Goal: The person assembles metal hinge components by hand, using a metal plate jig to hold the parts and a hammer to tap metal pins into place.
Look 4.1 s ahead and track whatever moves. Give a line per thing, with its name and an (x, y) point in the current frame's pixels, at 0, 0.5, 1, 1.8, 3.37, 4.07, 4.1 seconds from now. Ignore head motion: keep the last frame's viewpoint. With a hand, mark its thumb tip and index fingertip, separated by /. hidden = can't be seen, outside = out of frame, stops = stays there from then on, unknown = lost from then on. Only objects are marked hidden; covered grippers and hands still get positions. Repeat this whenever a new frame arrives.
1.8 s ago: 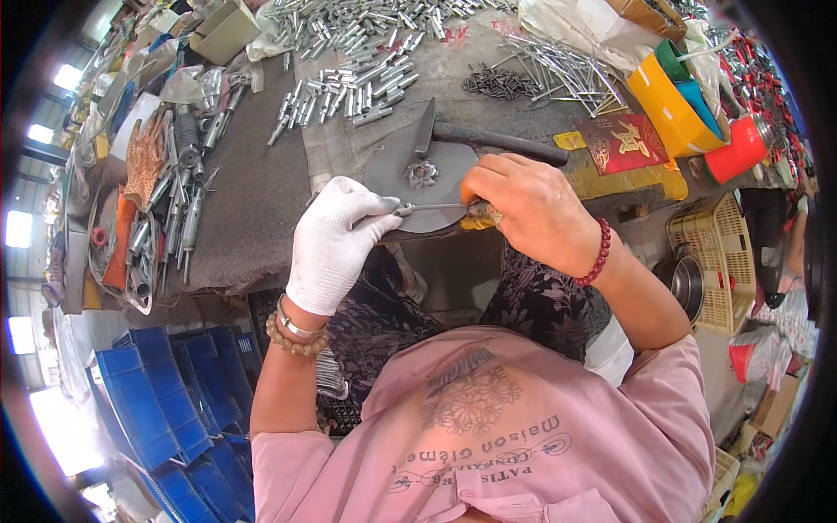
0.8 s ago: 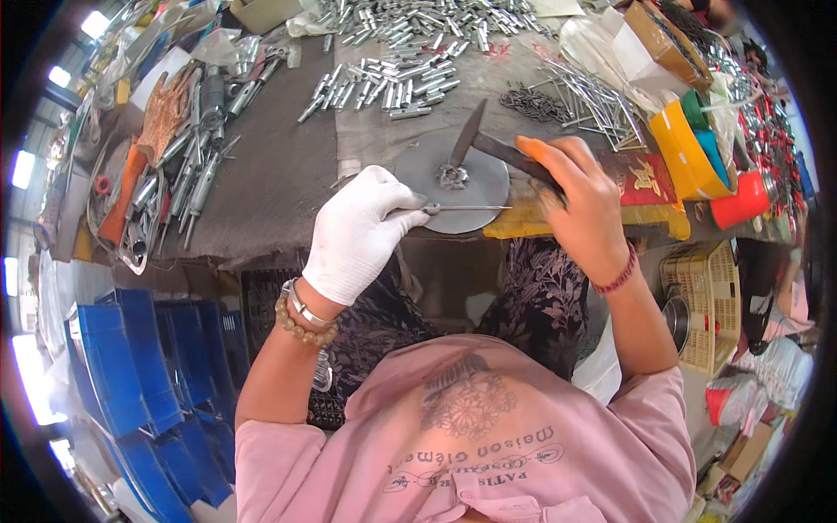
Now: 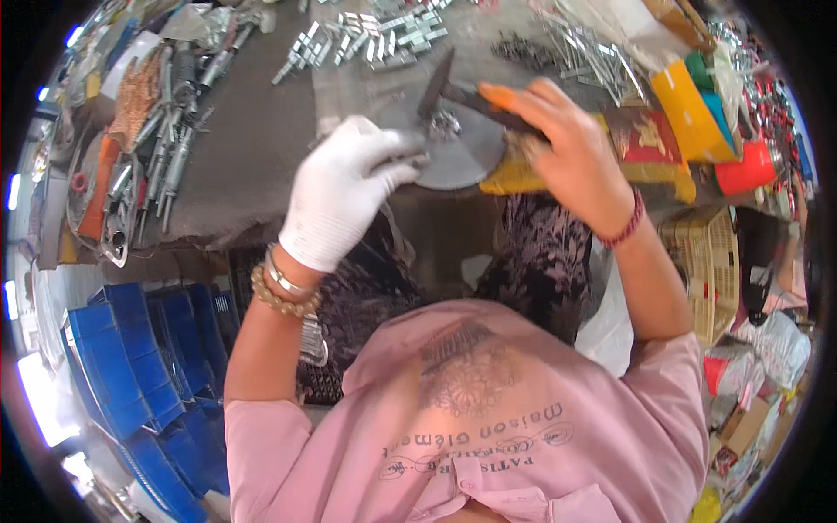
silver cylindrical hinge sleeve: (416, 161) (416, 132) (383, 114) (389, 168) (397, 142) stops
left hand: (405, 173)/(409, 151) (401, 142)/(408, 123) (369, 128)/(377, 108) (379, 182)/(389, 151) (395, 151)/(399, 131) (389, 147)/(392, 130) (384, 149)/(389, 132)
right hand: (533, 137)/(490, 89) (513, 272)/(509, 263) (458, 237)/(454, 233) (356, 143)/(350, 137) (422, 248)/(419, 239) (455, 164)/(454, 155) (451, 170)/(452, 159)

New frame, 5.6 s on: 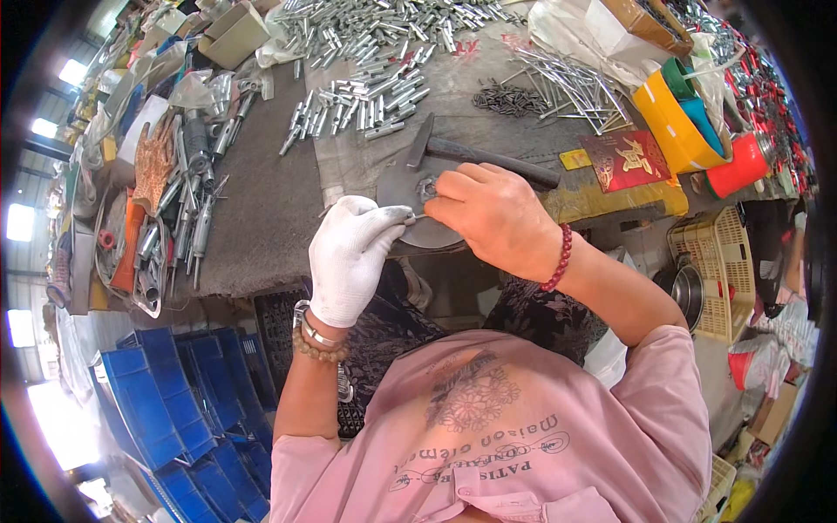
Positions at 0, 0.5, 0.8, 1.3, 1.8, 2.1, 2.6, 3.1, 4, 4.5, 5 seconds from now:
hammer with dark handle: (468, 156) (463, 148) (451, 187) (454, 177) (466, 161) stops
silver cylindrical hinge sleeve: (407, 220) (407, 219) (410, 219) (412, 217) (409, 226) (413, 225) (376, 237) (313, 382) hidden hidden hidden
thin metal rod: (422, 217) (447, 210) (453, 209) (454, 206) (441, 247) (439, 264) (414, 297) hidden hidden hidden hidden
left hand: (397, 229)/(401, 212) (400, 233)/(396, 220) (400, 235)/(397, 219) (401, 233)/(397, 219) (399, 236)/(403, 209) (402, 256)/(379, 220) (385, 265)/(352, 228) (313, 381)/(301, 380) (229, 339)/(231, 336) (286, 147)/(276, 146) (373, 215)/(366, 206)
right hand: (454, 220)/(446, 217) (506, 168)/(483, 139) (519, 205)/(464, 174) (513, 200)/(465, 163) (471, 262)/(468, 244) (455, 295)/(443, 283) (449, 302)/(422, 271) (502, 196)/(482, 164) (471, 234)/(453, 209) (490, 248)/(475, 222) (558, 115)/(556, 113)

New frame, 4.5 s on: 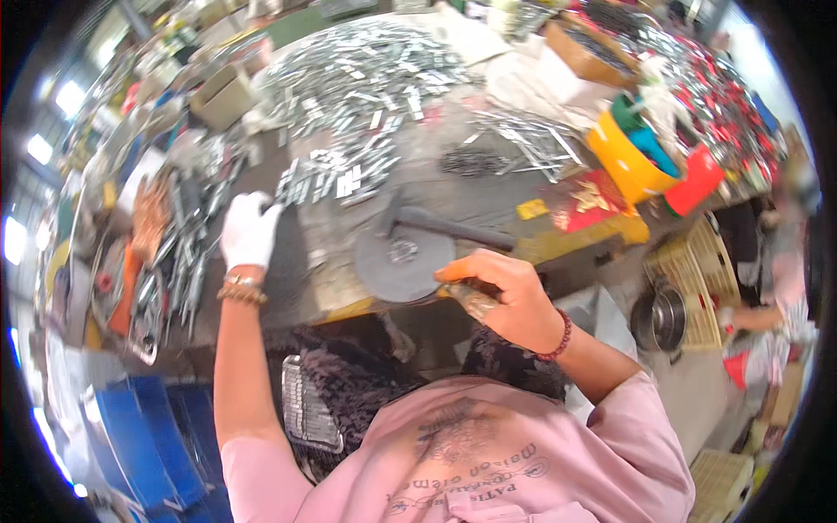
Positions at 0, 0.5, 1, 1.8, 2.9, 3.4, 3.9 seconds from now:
silver cylindrical hinge sleeve: hidden (368, 264) (391, 275) stops
thin metal rod: hidden hidden hidden (411, 273) (428, 274) stops
left hand: (277, 208)/(268, 207) (356, 273)/(350, 265) (383, 287)/(380, 273) stops
right hand: (460, 298)/(444, 276) (521, 170)/(519, 169) (508, 193)/(502, 181) (436, 274)/(432, 267) (516, 177)/(507, 167) (522, 172)/(508, 159) (518, 170)/(507, 164)

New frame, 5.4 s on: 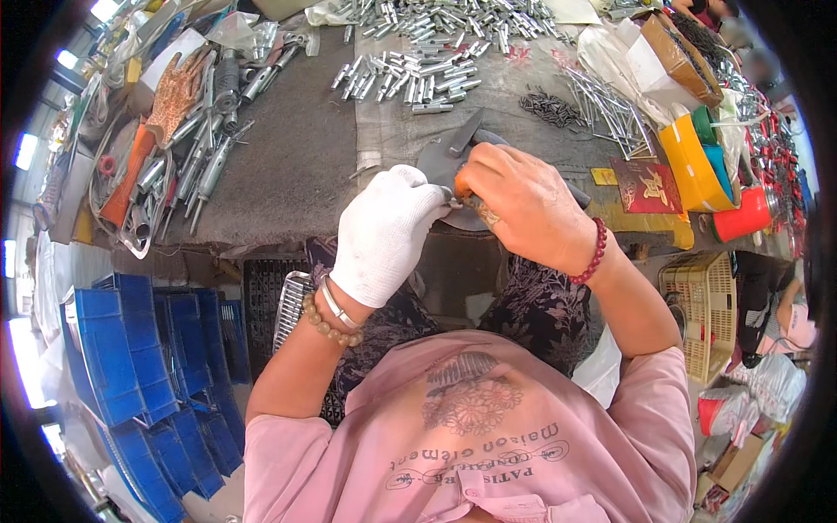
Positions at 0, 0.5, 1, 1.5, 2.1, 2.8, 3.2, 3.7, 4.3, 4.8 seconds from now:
hammer with dark handle: (487, 140) (499, 148) (488, 201) (496, 168) (501, 161) stops
silver cylindrical hinge sleeve: (452, 203) (452, 202) (446, 201) (448, 203) (447, 199) (334, 244) (287, 360) hidden hidden hidden
thin metal rod: hidden (495, 209) (493, 206) (491, 204) (471, 240) (368, 296) hidden hidden hidden hidden
left hand: (435, 214)/(440, 197) (435, 214)/(440, 195) (435, 215)/(440, 198) (432, 212)/(438, 196) (421, 230)/(410, 185) (348, 266)/(316, 235) (291, 359)/(278, 357) (281, 354)/(270, 354) (330, 154)/(323, 136) (417, 120)/(410, 107)
right hand: (481, 203)/(470, 191) (539, 185)/(521, 147) (547, 244)/(516, 196) (540, 209)/(516, 160) (489, 276)/(482, 259) (494, 247)/(478, 213) (531, 196)/(515, 166) (531, 198)/(516, 166) (497, 225)/(482, 195) (515, 245)/(504, 216)

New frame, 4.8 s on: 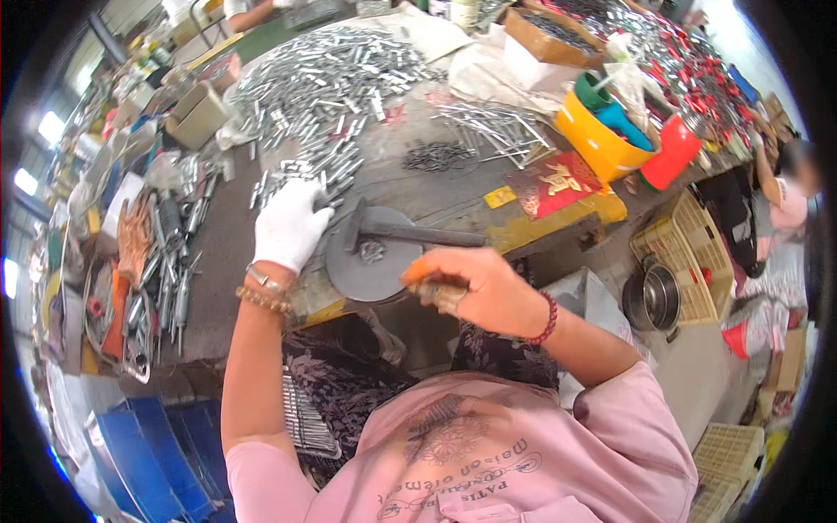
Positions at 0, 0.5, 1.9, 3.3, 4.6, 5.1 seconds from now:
silver cylindrical hinge sleeve: hidden (306, 197) (364, 281) stops
thin metal rod: hidden hidden (390, 272) (403, 260) (392, 271) (403, 270)
left hand: (327, 212)/(320, 202) (312, 204)/(309, 186) (357, 291)/(352, 280) stops
right hand: (430, 297)/(410, 277) (519, 166)/(515, 142) (424, 270)/(417, 267) (448, 187)/(443, 171) (397, 251)/(362, 220) (450, 269)/(399, 248)

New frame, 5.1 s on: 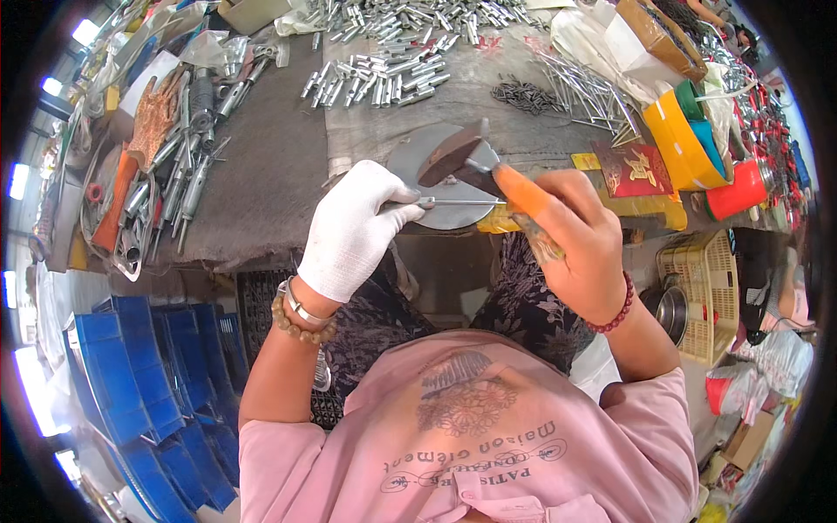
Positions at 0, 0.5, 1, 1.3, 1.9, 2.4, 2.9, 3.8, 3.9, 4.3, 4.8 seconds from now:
silver cylindrical hinge sleeve: (422, 203) (423, 206) (421, 203) (399, 218) (278, 364) (287, 367) hidden hidden hidden hidden hidden
thin metal rod: (468, 203) (461, 200) (447, 248) (426, 268) hidden hidden hidden hidden hidden hidden hidden
left hand: (414, 216)/(405, 203) (409, 217)/(406, 201) (402, 238)/(381, 199) (401, 243)/(373, 205) (281, 365)/(270, 364) (292, 366)/(279, 363) (291, 320)/(279, 317) (294, 366)/(280, 365) (293, 365)/(279, 364) (201, 295)/(205, 287) (411, 103)/(398, 98)
right hand: (530, 216)/(492, 173) (517, 199)/(488, 166) (468, 288)/(456, 258) (443, 304)/(431, 274) (488, 194)/(471, 161) (491, 195)/(475, 161) (485, 201)/(473, 169) (490, 196)/(472, 165) (491, 195)/(474, 162) (457, 230)/(441, 201) (489, 254)/(474, 225)

